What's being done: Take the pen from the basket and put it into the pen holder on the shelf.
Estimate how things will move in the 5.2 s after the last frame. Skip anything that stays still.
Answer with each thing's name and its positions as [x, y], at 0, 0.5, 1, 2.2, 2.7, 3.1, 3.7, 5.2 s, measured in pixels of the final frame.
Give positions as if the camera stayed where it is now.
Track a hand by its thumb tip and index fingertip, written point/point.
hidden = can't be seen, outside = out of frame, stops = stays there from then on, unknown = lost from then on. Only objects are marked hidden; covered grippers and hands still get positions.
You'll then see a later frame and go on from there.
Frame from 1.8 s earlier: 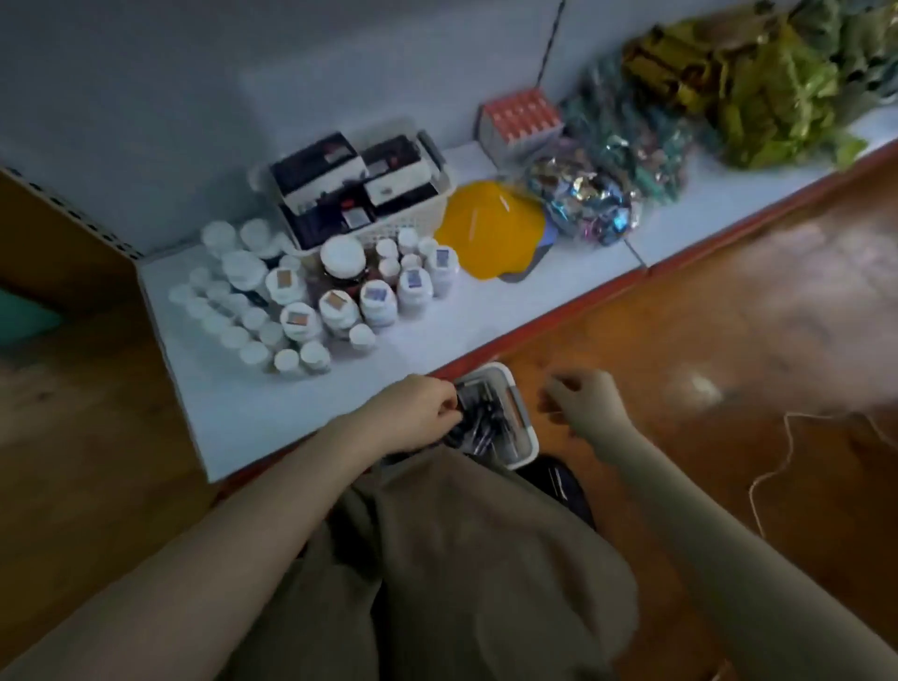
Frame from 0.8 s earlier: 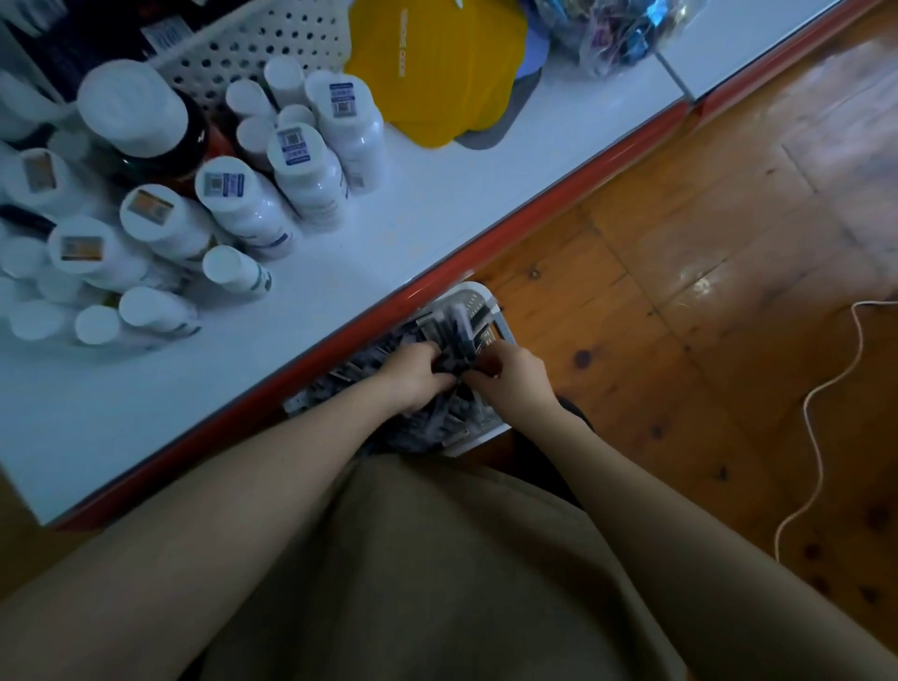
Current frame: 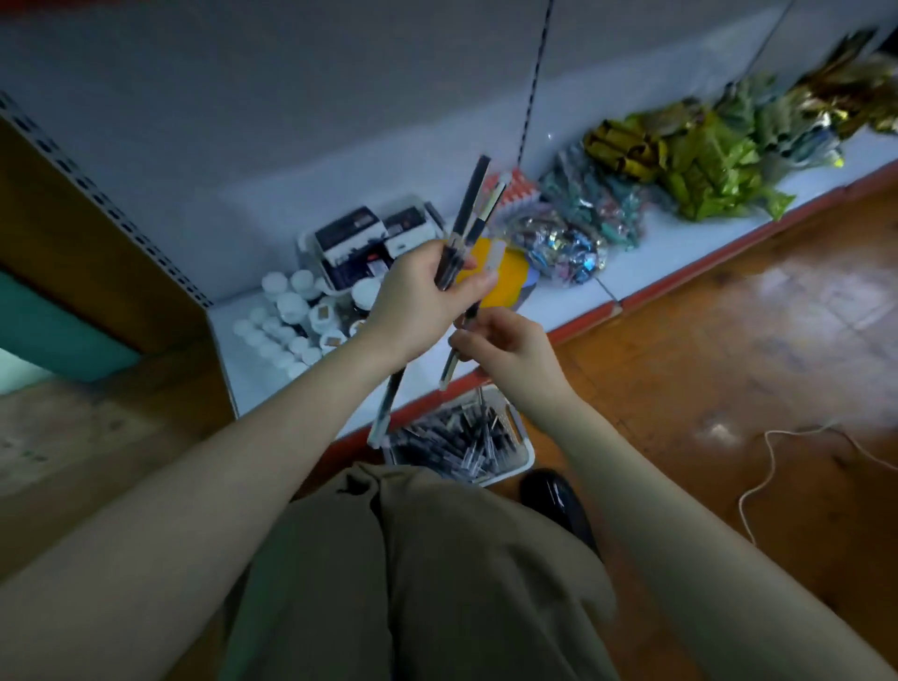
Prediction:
black gel pen: [471, 312] [128, 171] hidden outside hidden hidden hidden hidden
bunch of black pens: [455, 253] outside hidden hidden hidden hidden hidden hidden
black gel pen: [389, 400] [113, 385] outside outside outside hidden hidden hidden
left hand: [492, 266]/[475, 270] outside unknown
right hand: [455, 333]/[461, 345] [204, 136]/[169, 112] unknown

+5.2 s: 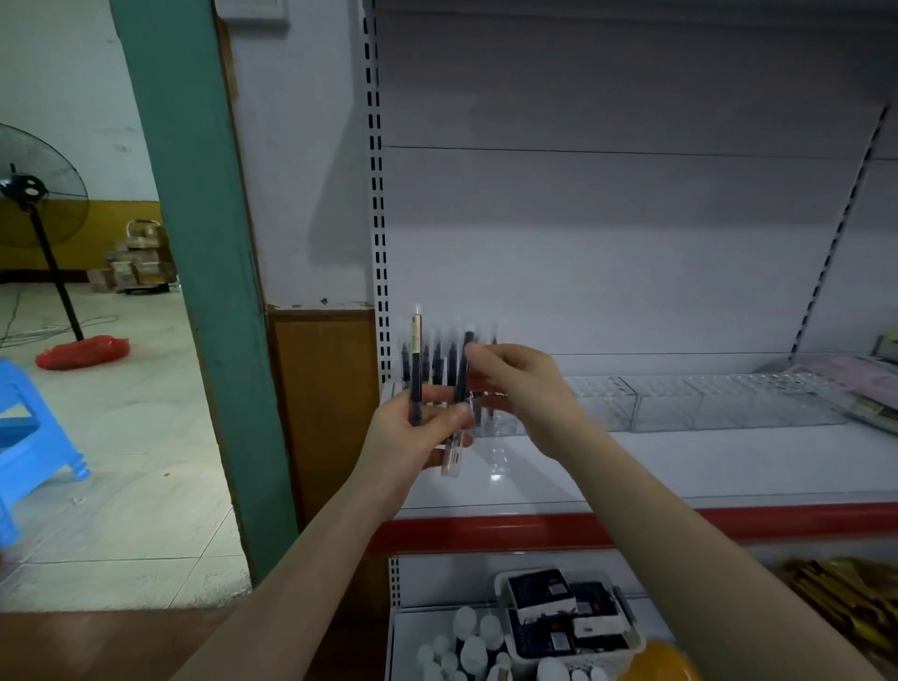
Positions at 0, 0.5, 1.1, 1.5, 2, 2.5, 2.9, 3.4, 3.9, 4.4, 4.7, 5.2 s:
black gel pen: [462, 386] [496, 377] [536, 345] [508, 347] [501, 367] [497, 374] stops
black gel pen: hidden hidden [445, 372] [432, 394] [432, 403] [441, 414] [444, 414] [513, 380] [543, 365] [514, 342] [513, 340] [513, 351]
left hand: [465, 404]/[461, 388] [487, 402]/[483, 386] [437, 392]/[446, 390] [444, 403]/[432, 365] [436, 392]/[443, 377] [445, 403]/[420, 346] [415, 381]/[393, 367] [467, 390]/[448, 394] [526, 490]/[490, 449] [526, 490]/[493, 465] [526, 492]/[493, 468] [526, 494]/[490, 474]
right hand: [464, 351]/[463, 360] [517, 364]/[507, 335] [535, 343]/[538, 329] [514, 334]/[510, 328] [501, 363]/[500, 363] [499, 373]/[499, 373] [522, 376]/[520, 368] [536, 375]/[527, 368] [562, 344]/[562, 337] [526, 322]/[522, 313] [523, 315]/[517, 309] [520, 328]/[514, 325]

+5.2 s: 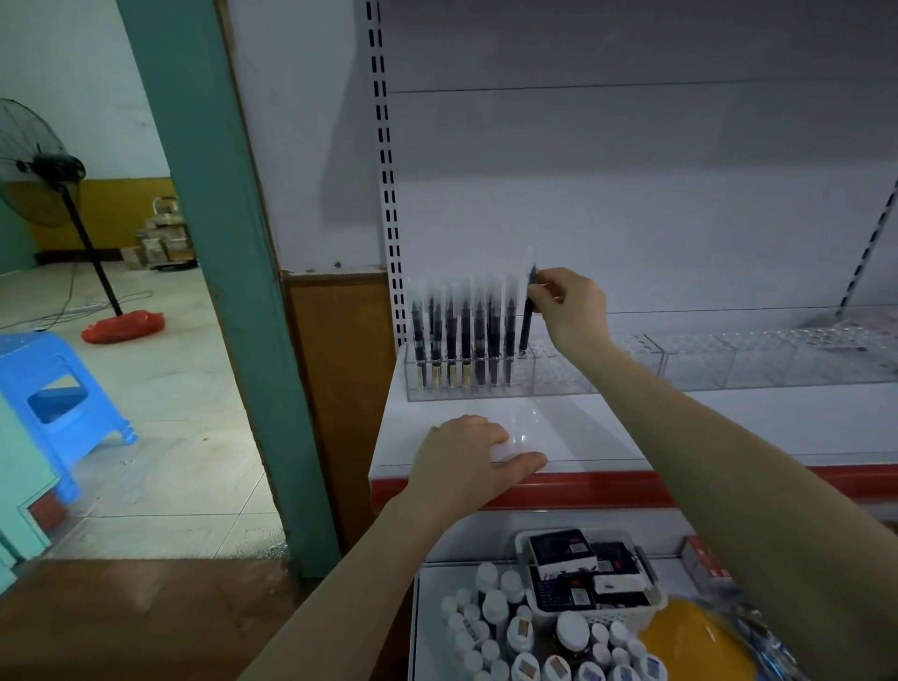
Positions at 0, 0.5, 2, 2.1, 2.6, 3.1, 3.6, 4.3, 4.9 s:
black gel pen: [529, 309] [526, 318] hidden hidden hidden hidden hidden hidden [523, 336]
black gel pen: hidden hidden hidden hidden hidden outside outside outside [669, 489]
bunch of black pens: hidden hidden hidden hidden hidden outside outside [635, 679] [551, 499]
left hand: [541, 453]/[506, 434] [540, 452]/[507, 426] outside outside outside outside outside outside [603, 498]/[592, 516]
right hand: [537, 283]/[531, 282] [534, 293]/[529, 291] outside outside outside outside outside outside [715, 472]/[713, 482]

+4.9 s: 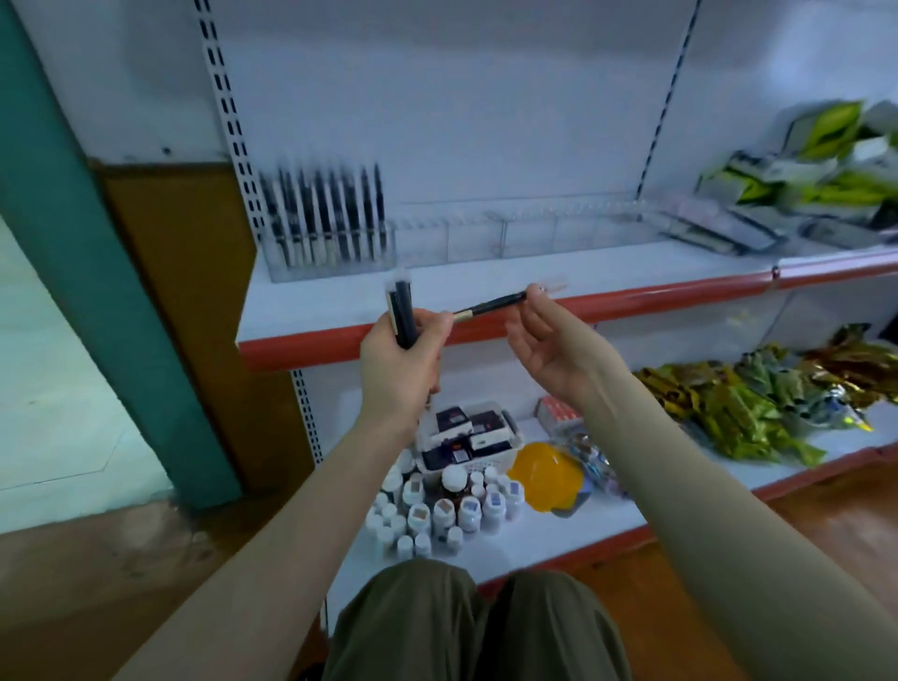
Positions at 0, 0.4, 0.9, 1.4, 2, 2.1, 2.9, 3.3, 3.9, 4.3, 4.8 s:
black gel pen: [494, 303] [451, 175] [385, 167] [382, 197] [377, 191] [377, 191] hidden hidden hidden hidden hidden
bunch of black pens: [403, 320] [340, 239] [298, 195] [304, 205] [284, 204] [265, 197] [286, 204] [307, 213] [311, 221] [310, 221] [291, 231]
black gel pen: hidden hidden hidden hidden [328, 215] [325, 202] [383, 170] [413, 174] [388, 184] [383, 199] [387, 201]
black gel pen: hidden hidden hidden hidden hidden hidden hidden hidden [332, 243] [338, 246] [346, 221]
left hand: [443, 314]/[435, 327] [346, 182]/[352, 204] [306, 157]/[317, 155] [316, 184]/[320, 175] [290, 170]/[267, 137] [281, 163]/[252, 137] [295, 160]/[305, 175] [311, 169]/[326, 184] [311, 183]/[302, 156] [313, 188]/[301, 159] [294, 185]/[283, 169]
right hand: [527, 289]/[524, 294] [484, 144]/[486, 142] [393, 138]/[389, 133] [383, 179]/[381, 179] [393, 179]/[386, 194] [384, 181]/[377, 206] [430, 163]/[428, 167] [452, 133]/[456, 134] [399, 136]/[398, 136] [387, 160]/[387, 159] [407, 167]/[406, 166]

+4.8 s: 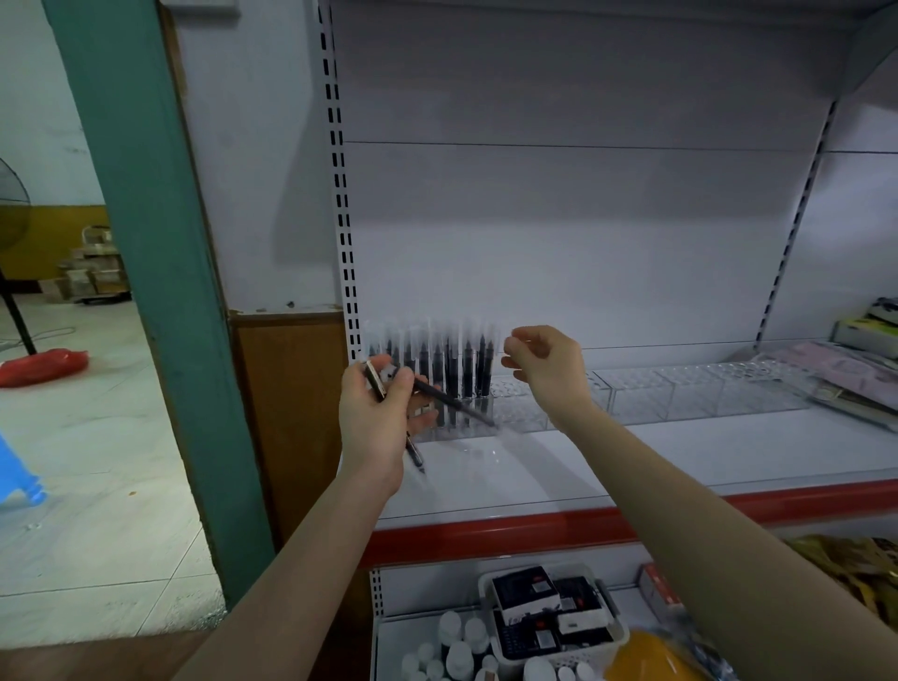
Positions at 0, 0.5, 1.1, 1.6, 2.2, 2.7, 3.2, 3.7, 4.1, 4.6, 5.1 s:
black gel pen: [449, 402] [479, 371] [562, 361] [515, 344] [495, 361] [492, 367] hidden hidden hidden hidden hidden
black gel pen: hidden [428, 419] [441, 422] [460, 401] [455, 402] [478, 368] [538, 381] [524, 341] [503, 357] [498, 367] [497, 374]
left hand: [403, 369]/[395, 354] [425, 362]/[414, 358] [422, 354]/[433, 351] [429, 359]/[427, 352] [416, 369]/[409, 352] [438, 379]/[428, 371] [516, 447]/[495, 426] [549, 505]/[512, 470] stops
right hand: [512, 340]/[510, 336] [551, 360]/[528, 373] [606, 346]/[607, 344] [539, 315]/[527, 320] [505, 334]/[497, 332] [534, 374]/[529, 366] [559, 356]/[556, 360] [538, 317]/[541, 316] [511, 333]/[513, 331] [505, 341]/[504, 336] [503, 352]/[504, 346]

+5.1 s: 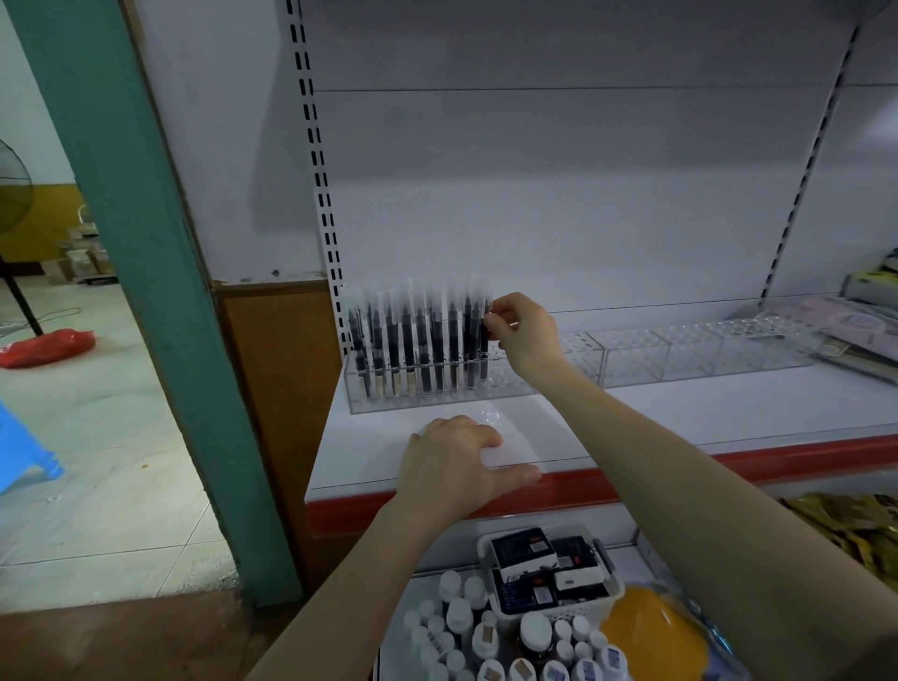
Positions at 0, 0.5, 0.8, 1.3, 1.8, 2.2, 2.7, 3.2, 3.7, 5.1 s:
bunch of black pens: hidden hidden hidden hidden hidden outside outside outside [589, 629] [424, 349]
black gel pen: hidden hidden hidden hidden hidden outside outside outside outside [500, 304]
left hand: [538, 468]/[500, 435] [540, 464]/[501, 431] [535, 461]/[509, 426] outside outside outside outside outside [606, 637]/[610, 631] [425, 313]/[427, 296]
right hand: [489, 313]/[492, 308] [530, 331]/[520, 332] [627, 382]/[617, 388] outside outside outside outside outside outside [519, 272]/[506, 277]

